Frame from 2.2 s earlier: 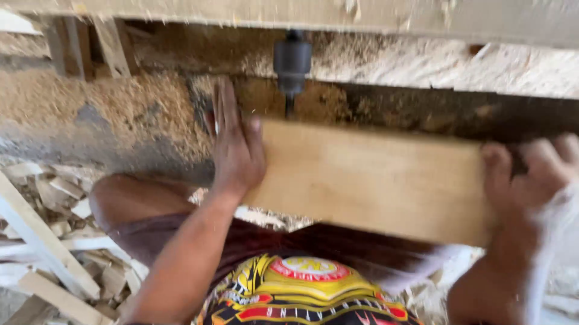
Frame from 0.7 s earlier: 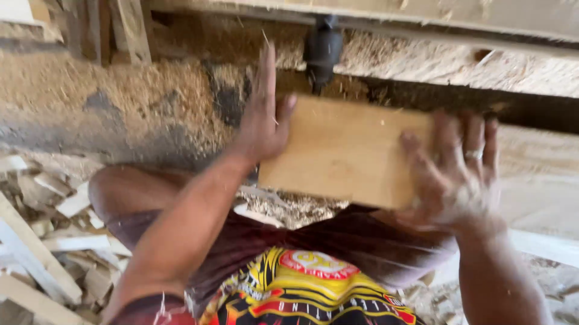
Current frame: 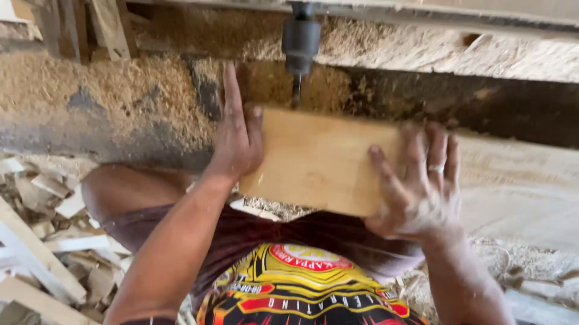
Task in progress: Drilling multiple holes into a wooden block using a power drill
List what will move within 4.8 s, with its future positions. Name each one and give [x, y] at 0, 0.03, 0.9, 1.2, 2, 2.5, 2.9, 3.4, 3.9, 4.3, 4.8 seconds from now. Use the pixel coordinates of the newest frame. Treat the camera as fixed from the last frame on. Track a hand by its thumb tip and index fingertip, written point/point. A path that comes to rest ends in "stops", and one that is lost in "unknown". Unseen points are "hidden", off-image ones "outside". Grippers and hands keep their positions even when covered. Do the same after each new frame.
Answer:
long light wooden plank: [369, 169] [367, 175] [358, 164] [351, 174] [352, 148] [358, 148] [363, 151] [359, 156] [352, 134] [359, 135] [361, 162]
left hand: [255, 113]/[231, 75] [257, 116]/[234, 81] [240, 107]/[240, 69] [234, 113]/[235, 95] [224, 89]/[224, 87] [220, 88]/[213, 58] [220, 87]/[222, 67] [223, 91]/[229, 82] [219, 81]/[224, 71] [219, 78]/[223, 78] [218, 77]/[221, 69]
right hand: [370, 197]/[373, 146] [374, 202]/[372, 151] [359, 194]/[363, 143] [359, 209]/[351, 154] [356, 188]/[350, 127] [356, 195]/[349, 129] [357, 193]/[351, 129] [349, 194]/[354, 132] [357, 181]/[347, 120] [357, 183]/[349, 119] [356, 205]/[378, 127]

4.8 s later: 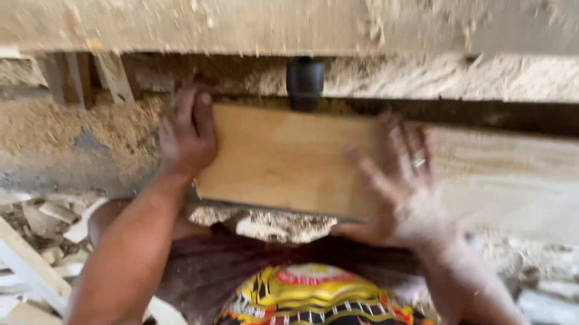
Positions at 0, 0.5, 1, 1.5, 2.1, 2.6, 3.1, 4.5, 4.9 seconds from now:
long light wooden plank: [339, 167] [345, 146] [359, 170] [368, 170] [366, 162] [361, 178] [365, 184] [374, 183] [382, 182]
left hand: [201, 92]/[204, 85] [227, 96]/[210, 56] [228, 125]/[221, 88] [238, 117]/[228, 79] [234, 118]/[222, 82] [240, 118]/[218, 78] [239, 126]/[214, 87] [257, 128]/[218, 81] [269, 127]/[221, 76]
right hand: [339, 209]/[352, 133] [372, 174]/[422, 101] [376, 187]/[427, 131] [387, 169]/[432, 124] [388, 165]/[437, 121] [391, 169]/[452, 133] [397, 180]/[449, 142] [408, 177]/[462, 142] [421, 174]/[474, 141]

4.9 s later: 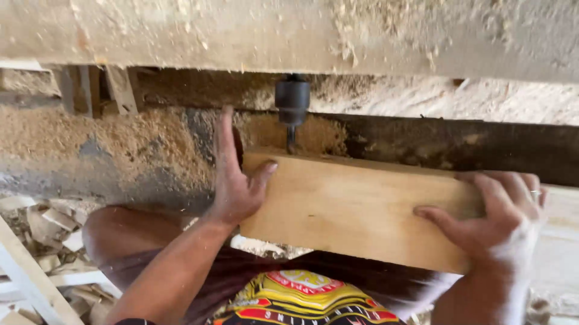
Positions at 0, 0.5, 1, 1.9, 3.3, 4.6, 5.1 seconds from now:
long light wooden plank: [380, 211] [379, 193] [382, 213] [375, 195] [315, 188] [322, 181] [329, 182]
left hand: [271, 157]/[227, 109] [271, 142]/[223, 92] [271, 164]/[220, 120] [273, 145]/[216, 96] [243, 196]/[199, 138] [255, 178]/[211, 125] [259, 179]/[212, 128]
right hand: [418, 202]/[469, 171] [429, 184]/[483, 152] [428, 202]/[482, 170] [402, 252]/[398, 172] [330, 229]/[331, 177] [344, 229]/[347, 168] [350, 227]/[356, 170]

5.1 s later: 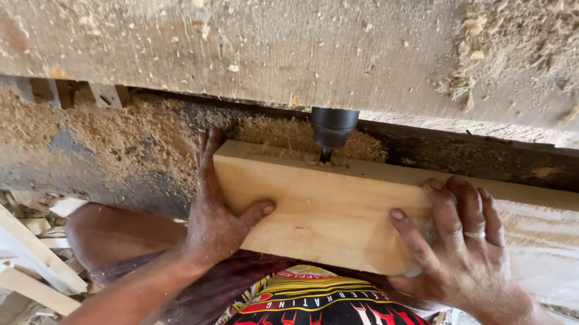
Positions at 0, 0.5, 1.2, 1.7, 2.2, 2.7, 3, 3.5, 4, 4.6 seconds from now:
long light wooden plank: [364, 220] [404, 235] [431, 253] [437, 254] [437, 249] [433, 248] [432, 233] [425, 221] [420, 221] [403, 218]
left hand: [275, 204]/[216, 139] [306, 213]/[250, 146] [338, 237]/[273, 169] [345, 245]/[286, 177] [347, 239]/[287, 164] [346, 269]/[302, 203] [309, 259]/[336, 193] [312, 248]/[330, 191] [300, 247]/[322, 193] [289, 241]/[306, 194]
right hand: [379, 267]/[398, 207] [414, 278]/[433, 217] [440, 298]/[457, 233] [450, 304]/[461, 240] [451, 301]/[464, 235] [441, 307]/[471, 233] [441, 286]/[459, 211] [431, 265]/[448, 197] [429, 251]/[440, 199] [411, 245]/[418, 198]

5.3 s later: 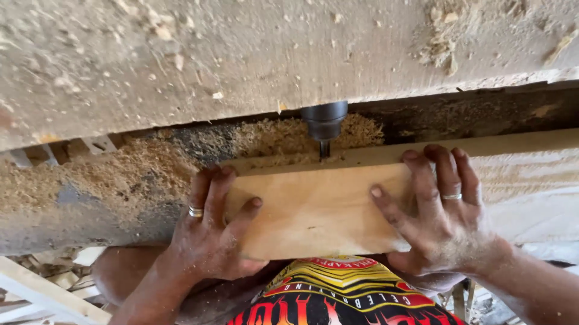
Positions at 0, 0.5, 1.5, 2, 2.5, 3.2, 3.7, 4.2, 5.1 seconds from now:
long light wooden plank: [366, 204] [350, 206] [391, 206] [378, 199] [393, 203] [409, 204] [423, 202] [432, 221] [419, 189]
left hand: [271, 242]/[258, 200] [259, 264]/[218, 189] [279, 203]/[217, 155] [277, 199]/[213, 150] [284, 202]/[219, 152] [312, 204]/[249, 152] [328, 203]/[266, 153] [332, 204]/[245, 163] [292, 229]/[302, 177]
right hand: [385, 229]/[371, 182] [373, 244]/[361, 183] [470, 198]/[526, 147] [484, 201]/[522, 141] [522, 200]/[507, 190] [545, 196]/[539, 196] unknown

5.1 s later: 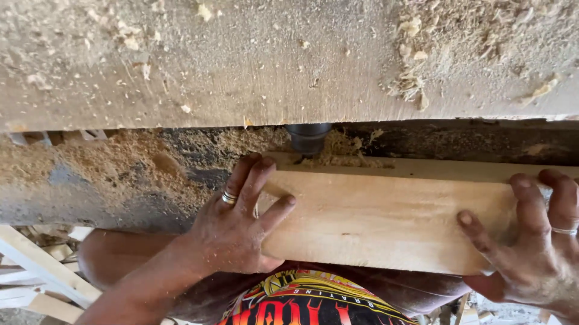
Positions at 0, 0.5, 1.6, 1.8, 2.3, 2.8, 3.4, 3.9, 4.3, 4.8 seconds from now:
long light wooden plank: [407, 218] [405, 217] [403, 218] [402, 215] [401, 207] [395, 199] [381, 213] [376, 206] [373, 212] [372, 227]
left hand: [280, 242]/[293, 196] [275, 246]/[289, 196] [288, 244]/[287, 199] [284, 242]/[288, 197] [281, 234]/[284, 195] [281, 228]/[284, 185] [283, 242]/[270, 196] [271, 237]/[265, 189] [271, 240]/[262, 194] [280, 195]/[252, 155]
right hand: [468, 245]/[463, 208] [465, 249]/[459, 209] [457, 245]/[455, 206] [450, 253]/[456, 205] [454, 261]/[457, 198] [443, 247]/[452, 185] [431, 263]/[432, 199] [424, 260]/[430, 190] [417, 256]/[423, 195] [409, 257]/[413, 201]

